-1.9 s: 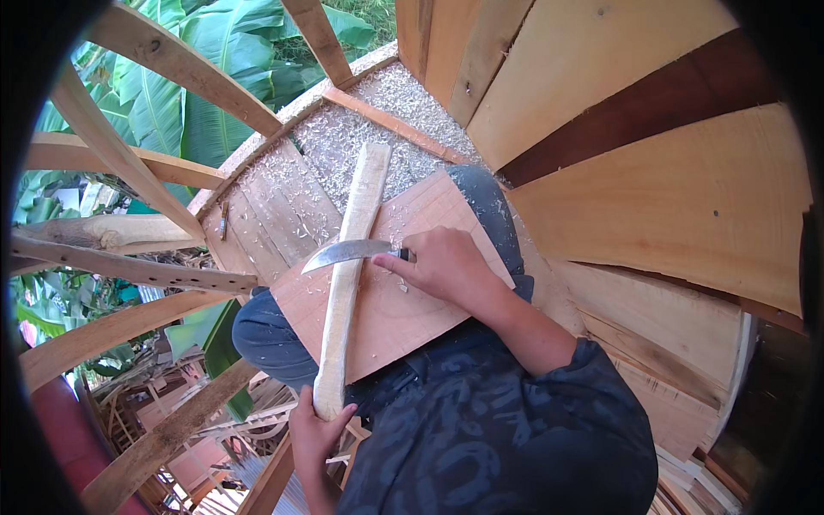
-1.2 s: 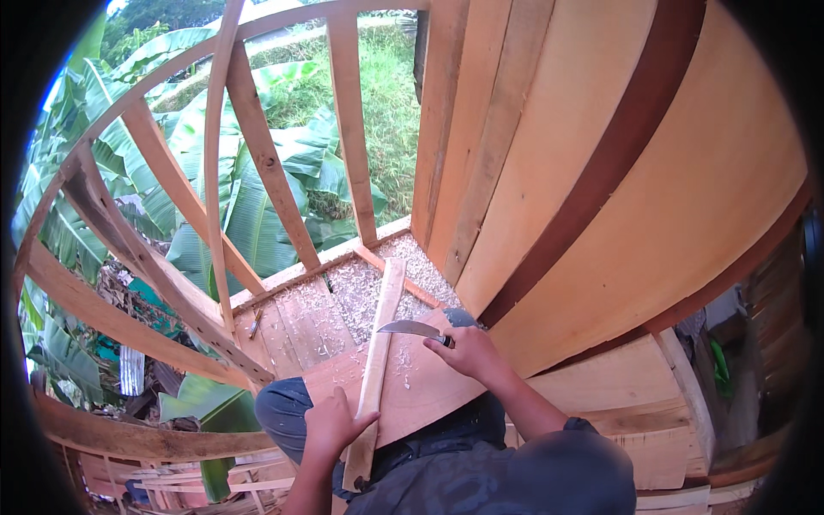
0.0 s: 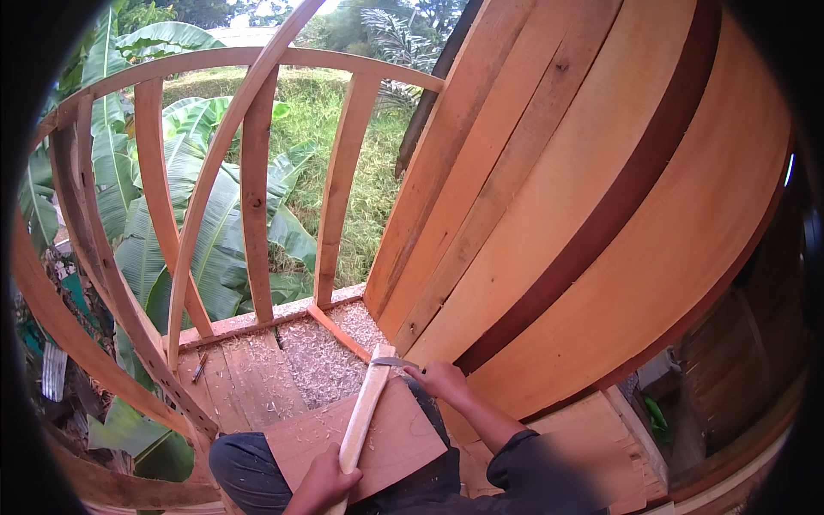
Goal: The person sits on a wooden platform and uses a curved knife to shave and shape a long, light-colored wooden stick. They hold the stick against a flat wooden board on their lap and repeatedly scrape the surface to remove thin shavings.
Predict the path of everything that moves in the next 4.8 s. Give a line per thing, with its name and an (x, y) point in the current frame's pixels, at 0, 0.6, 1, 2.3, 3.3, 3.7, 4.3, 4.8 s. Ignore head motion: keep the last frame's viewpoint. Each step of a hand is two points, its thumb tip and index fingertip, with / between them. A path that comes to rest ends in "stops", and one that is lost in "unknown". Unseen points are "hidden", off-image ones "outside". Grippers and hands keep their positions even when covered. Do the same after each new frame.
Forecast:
curved knife: (400, 363) (370, 408) (364, 418) (373, 416) (430, 340) (424, 347) (399, 381) (384, 415)
long pale wooden stick: (354, 438) (346, 440) (344, 446) (346, 452) stops
left hand: (357, 474)/(342, 458) (351, 477)/(336, 466) (350, 484)/(333, 471) (352, 489)/(338, 480) (349, 491)/(337, 471) (351, 488)/(339, 474) stops
right hand: (403, 368)/(430, 384) (377, 410)/(403, 417) (369, 425)/(399, 431) (379, 420)/(410, 427) (433, 348)/(448, 363) (425, 357)/(442, 373) (403, 385)/(424, 399) (390, 417)/(416, 427)

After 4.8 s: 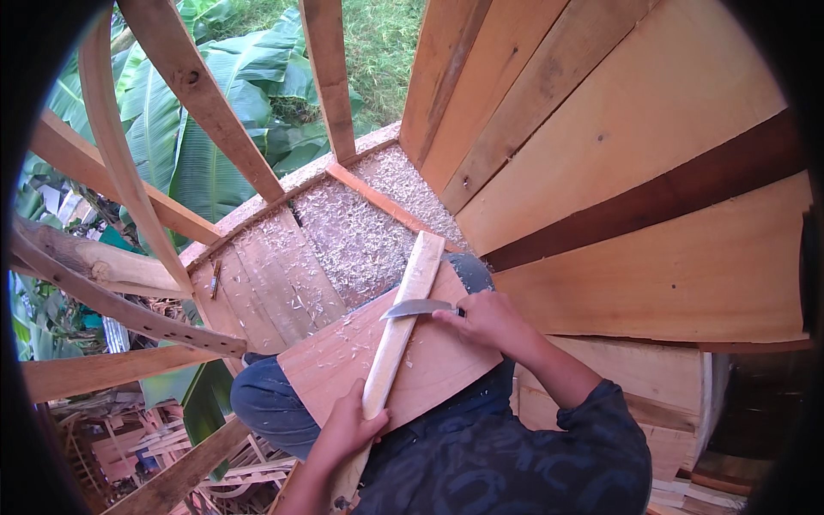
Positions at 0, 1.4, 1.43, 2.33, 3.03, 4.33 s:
curved knife: (430, 306) (452, 301) (445, 313) (434, 322) (431, 347) (434, 331)
long pale wooden stick: (384, 363) (387, 361) (386, 362) (385, 379) (384, 393) (385, 380)
left hand: (390, 413)/(377, 393) (394, 411)/(377, 394) (395, 411)/(377, 394) (395, 433)/(386, 410) (383, 445)/(377, 421) (380, 443)/(377, 414)
right hand: (437, 314)/(470, 320) (457, 310)/(485, 314) (453, 318)/(481, 320) (443, 325)/(477, 325) (435, 361)/(470, 353) (447, 334)/(477, 335)

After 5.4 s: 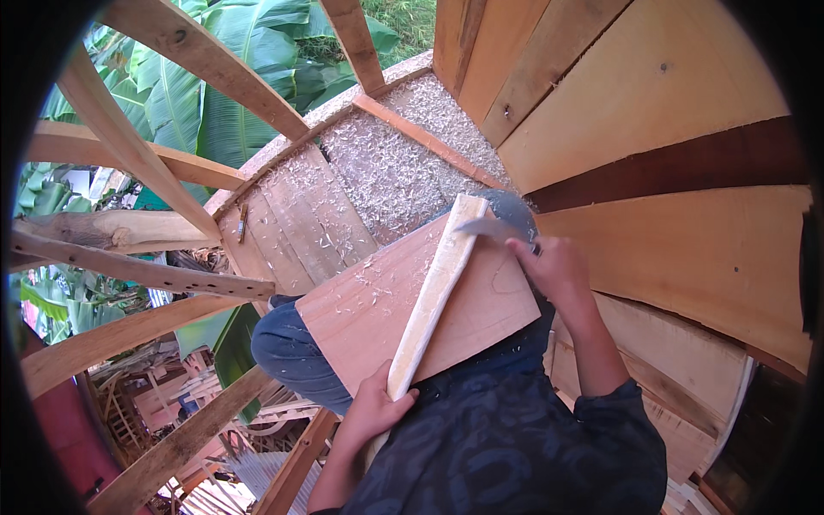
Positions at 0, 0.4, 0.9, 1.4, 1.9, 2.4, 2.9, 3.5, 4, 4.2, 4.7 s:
curved knife: (501, 230) (461, 279) (466, 269) (484, 226) (478, 216) (457, 236) (437, 272) (468, 231) (502, 181) (443, 271) (455, 276)
long pale wooden stick: (416, 335) (424, 328) (421, 325) (424, 322) (420, 320) (411, 310) (417, 312) (423, 314) (421, 315) (425, 312) (409, 324)
left hand: (415, 393)/(406, 363) (420, 384)/(418, 364) (419, 355)/(420, 352) (420, 360)/(415, 360) (414, 369)/(410, 366) (402, 365)/(397, 354) (408, 362)/(401, 356) (413, 364)/(404, 355) (413, 367)/(404, 354) (415, 366)/(407, 349) (406, 373)/(383, 355)
right hand: (504, 253)/(531, 264) (469, 291)/(495, 287) (472, 285)/(506, 284) (484, 241)/(522, 245) (479, 235)/(513, 242) (464, 256)/(501, 257) (448, 280)/(484, 275) (466, 252)/(505, 251) (496, 209)/(523, 226) (461, 269)/(494, 267) (467, 290)/(494, 289)

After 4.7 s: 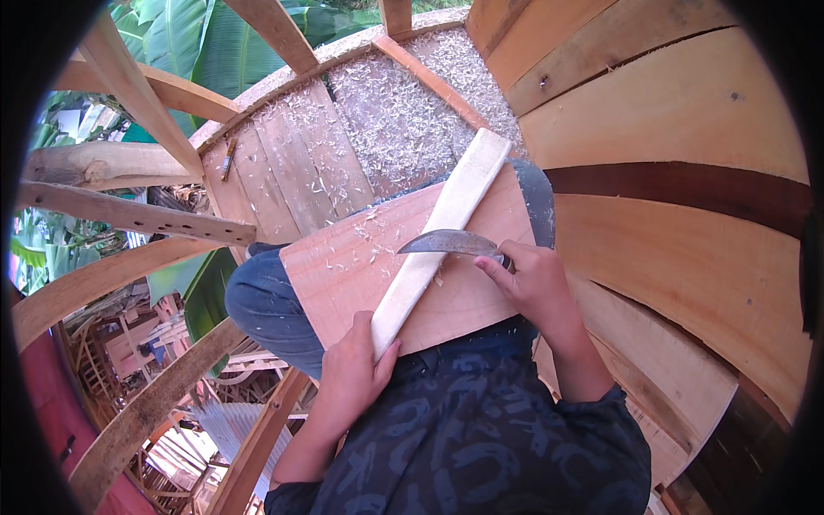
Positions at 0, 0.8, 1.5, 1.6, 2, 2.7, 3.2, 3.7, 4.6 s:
curved knife: (463, 242) (544, 185) (497, 227) (485, 247) (473, 248) (473, 251) (488, 228) (479, 220) (459, 263)
long pale wooden stick: (406, 288) (409, 298) (418, 305) stops
left hand: (396, 342)/(373, 319) (392, 359)/(376, 343) (402, 368)/(394, 350) stops
right hand: (476, 260)/(503, 263) (540, 204)/(561, 234) (494, 246)/(530, 257) (483, 263)/(521, 271) (479, 259)/(524, 266) (490, 248)/(529, 258) (485, 248)/(525, 255) stops

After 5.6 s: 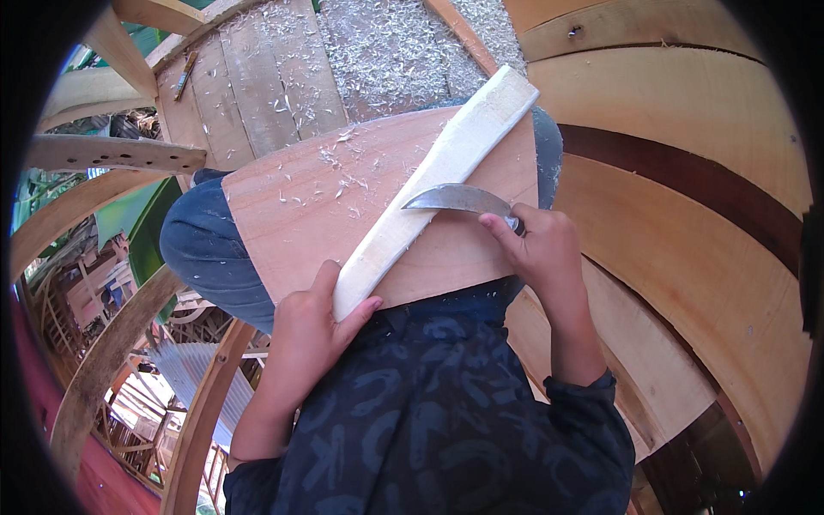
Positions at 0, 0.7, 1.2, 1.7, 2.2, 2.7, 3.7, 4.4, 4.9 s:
curved knife: (474, 200) (466, 209) (562, 131) (462, 200) (462, 189) (489, 151) (461, 214) (457, 222) (560, 133)
long pale wooden stick: (377, 252) (382, 256) (386, 261) (382, 258) (381, 256) (383, 258) (382, 267) (381, 273) (382, 276)
left hand: (375, 301)/(339, 281) (376, 305)/(338, 292) (376, 318)/(338, 304) (374, 317)/(341, 303) (372, 317)/(335, 301) (367, 322)/(334, 304) (376, 323)/(358, 306) (375, 330)/(360, 315) (367, 335)/(354, 318)
right hand: (480, 216)/(515, 231) (470, 227)/(510, 236) (551, 151)/(574, 183) (467, 218)/(517, 224) (480, 199)/(527, 213) (504, 163)/(545, 194) (468, 236)/(515, 237) (477, 236)/(529, 239) (556, 166)/(584, 198)

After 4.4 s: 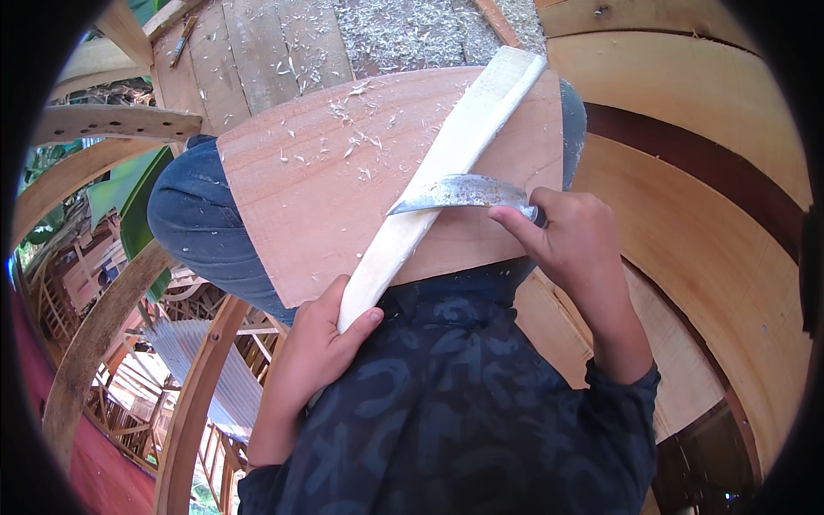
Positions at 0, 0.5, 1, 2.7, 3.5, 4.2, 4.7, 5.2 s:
curved knife: (476, 191) (587, 106) (513, 133) (445, 187) (554, 96) (462, 145) (493, 90) (465, 117)
long pale wooden stick: (390, 245) (392, 248) (390, 244) (363, 254) (359, 239) (394, 195) (405, 190) (404, 185)
left hand: (383, 307)/(365, 290) (374, 312)/(359, 293) (373, 312)/(359, 294) (341, 325)/(330, 309) (345, 321)/(325, 304) (383, 260)/(371, 244) (397, 249)/(386, 231) (397, 245)/(389, 220)
right hand: (499, 207)/(551, 214) (584, 139)/(607, 176) (523, 156)/(576, 181) (466, 197)/(523, 210) (565, 128)/(577, 162) (475, 172)/(509, 183) (507, 105)/(550, 132) (482, 134)/(533, 146)

